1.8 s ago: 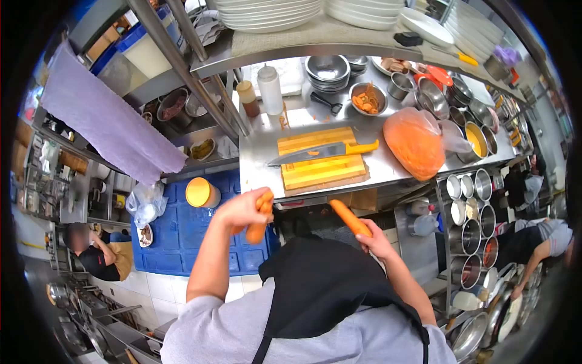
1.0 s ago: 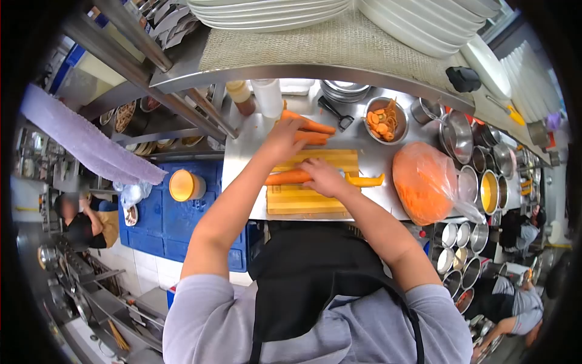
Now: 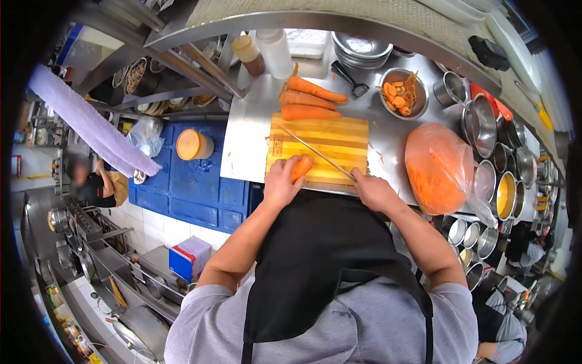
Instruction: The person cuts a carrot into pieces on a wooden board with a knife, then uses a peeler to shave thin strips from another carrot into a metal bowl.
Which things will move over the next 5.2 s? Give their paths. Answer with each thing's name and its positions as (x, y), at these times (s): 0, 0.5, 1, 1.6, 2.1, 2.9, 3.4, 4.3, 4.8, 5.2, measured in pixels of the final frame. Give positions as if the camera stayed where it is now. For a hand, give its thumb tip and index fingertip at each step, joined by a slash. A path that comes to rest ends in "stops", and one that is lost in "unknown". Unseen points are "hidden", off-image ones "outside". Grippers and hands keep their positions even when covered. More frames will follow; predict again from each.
chef's knife with yellow handle: (326, 158) (302, 151) (300, 151) (306, 145) (299, 141) (346, 141) (378, 153) (392, 171) (384, 154) (339, 147)
carrot: (296, 171) (299, 173) (300, 172) (290, 172) (284, 179) (249, 130) (254, 129) stops
carrot: (309, 113) (309, 113) (309, 113) (309, 113) (309, 113) (309, 113) (309, 113) (317, 115) (287, 122) (309, 157)
left hand: (301, 178)/(297, 158) (302, 179)/(300, 157) (302, 179)/(301, 157) (292, 172)/(281, 146) (281, 195)/(263, 192) (249, 143)/(234, 148) (319, 153)/(321, 133) (318, 114)/(317, 95) (288, 134)/(272, 112) (314, 164)/(309, 148)
right hand: (362, 188)/(359, 178) (339, 180)/(336, 172) (341, 183)/(338, 175) (338, 168)/(335, 158) (330, 172)/(333, 165) (358, 182)/(365, 173) (381, 194)/(386, 189) (390, 211)/(394, 206) (388, 194)/(392, 183) (365, 189)/(369, 183)

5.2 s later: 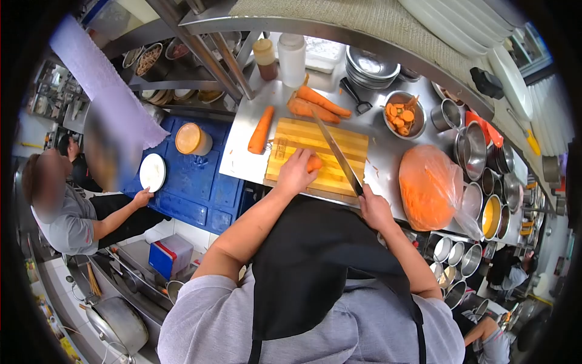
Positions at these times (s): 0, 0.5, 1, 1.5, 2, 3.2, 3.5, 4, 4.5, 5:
chef's knife with yellow handle: (340, 157) (324, 161) (314, 154) (332, 156) (326, 151) (366, 159) stops
carrot: (310, 164) (310, 166) (312, 168) (299, 154) (299, 173) (284, 144) stops
carrot end slice: hidden hidden hidden (338, 150) (338, 150) (338, 150) (338, 150) (341, 154) (349, 143) hidden
left hand: (315, 170)/(313, 155) (315, 171)/(312, 154) (316, 174)/(314, 161) (296, 149)/(284, 129) (290, 188)/(278, 180) (281, 159)/(267, 151) (328, 165)/(326, 142) (338, 161)/(337, 147) (350, 152)/(347, 133) (305, 114)/(303, 94)
right hand: (361, 198)/(365, 193) (348, 198)/(351, 192) (344, 192)/(345, 185) (352, 189)/(354, 181) (350, 187)/(353, 180) (367, 196)/(370, 191) (368, 193)/(368, 187) stops

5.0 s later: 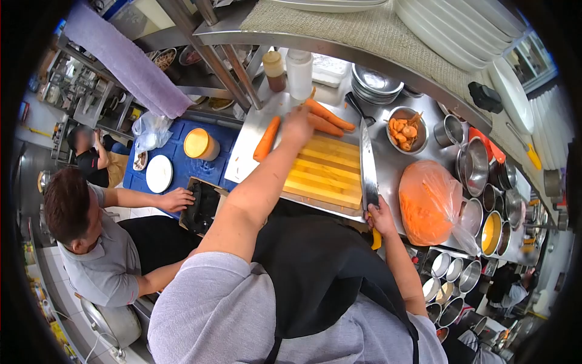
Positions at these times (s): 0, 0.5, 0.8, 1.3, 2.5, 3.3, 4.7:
chef's knife with yellow handle: (368, 170) (369, 170) (368, 170) (349, 167) (363, 171) (351, 160) (338, 172)
thick carrot: (321, 125) (318, 122) (325, 118) (334, 178) (317, 155) (315, 181) (315, 176)
left hand: (309, 126)/(308, 107) (304, 128)/(304, 107) (329, 131)/(320, 103) (338, 188)/(340, 170) (324, 163)/(320, 141) (303, 199)/(294, 181) (307, 194)/(300, 175)

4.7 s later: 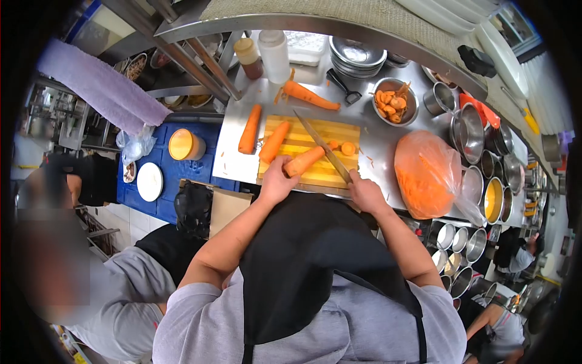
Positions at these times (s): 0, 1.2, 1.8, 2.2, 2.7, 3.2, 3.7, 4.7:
chef's knife with yellow handle: (328, 153) (370, 151) stops
small carrot piece: hidden (329, 147) (329, 142) (324, 137) (355, 142) (348, 136) hidden hidden
left hand: (298, 180)/(289, 162) (283, 175)/(288, 156) (331, 151)/(330, 136) (327, 144)/(327, 131) (357, 157)/(363, 137) (348, 143)/(352, 134) (336, 151)/(331, 137) (355, 159)/(360, 142)
right hand: (352, 186)/(355, 180) (378, 184)/(382, 179) (378, 183)/(382, 179) (378, 184)/(382, 181) (378, 183)/(382, 180) (378, 183)/(383, 179) (380, 181)/(382, 176) (379, 178)/(383, 167)

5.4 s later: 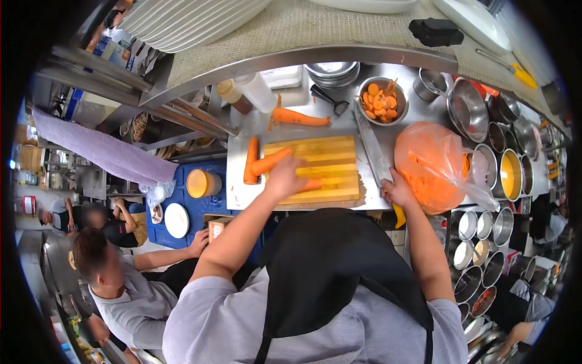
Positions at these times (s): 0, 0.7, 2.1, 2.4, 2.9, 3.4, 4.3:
chef's knife with yellow handle: (375, 157) (374, 155) (347, 165) (339, 165) (352, 155) (342, 166) (343, 158)
carrot: (270, 162) (271, 155) (256, 142) stops
thick carrot: (303, 185) (279, 172) (269, 148) stops
long carrot: (299, 118) (299, 118) (314, 184) (313, 186) (303, 193) (311, 183) (309, 176)
left hand: (305, 181)/(303, 161) (277, 183)/(274, 165) (299, 200)/(294, 185) (299, 201)/(294, 186) (295, 206)/(284, 187) (299, 200)/(290, 183) (297, 195)/(289, 178)
right hand: (382, 182)/(388, 169) (381, 181)/(380, 176) (371, 204)/(375, 200) (363, 200)/(366, 196) (367, 197)/(372, 192) (364, 206)/(368, 202) (362, 203)/(367, 199)

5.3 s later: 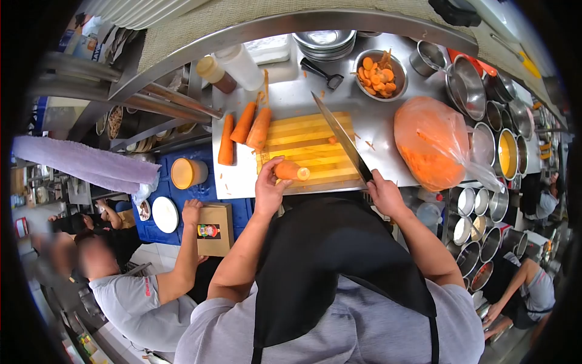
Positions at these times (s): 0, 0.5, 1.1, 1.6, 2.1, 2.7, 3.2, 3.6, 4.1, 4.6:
chef's knife with yellow handle: (345, 141) (337, 144) (337, 153) (369, 138) (368, 142) (371, 143) (371, 150) (355, 143) (340, 154) (339, 154)
long carrot: (290, 170) (309, 164) (311, 167) (296, 179) (303, 153) (298, 156) (295, 159) (314, 155) (320, 157) (319, 156)
left hand: (292, 181)/(281, 160) (299, 180)/(290, 163) (302, 184)/(293, 166) (297, 190)/(288, 165) (312, 164)/(304, 139) (383, 89)/(373, 67) (284, 176)/(275, 152) (321, 162)/(314, 142) (326, 163)/(324, 146) (324, 164)/(323, 144)
right hand: (369, 184)/(373, 180) (367, 187)/(371, 182) (367, 187)/(366, 179) (382, 176)/(387, 174) (380, 179)/(383, 176) (379, 177)/(379, 174) (380, 181)/(381, 174) (375, 183)/(379, 174) (377, 196)/(377, 189) (374, 195)/(376, 189)

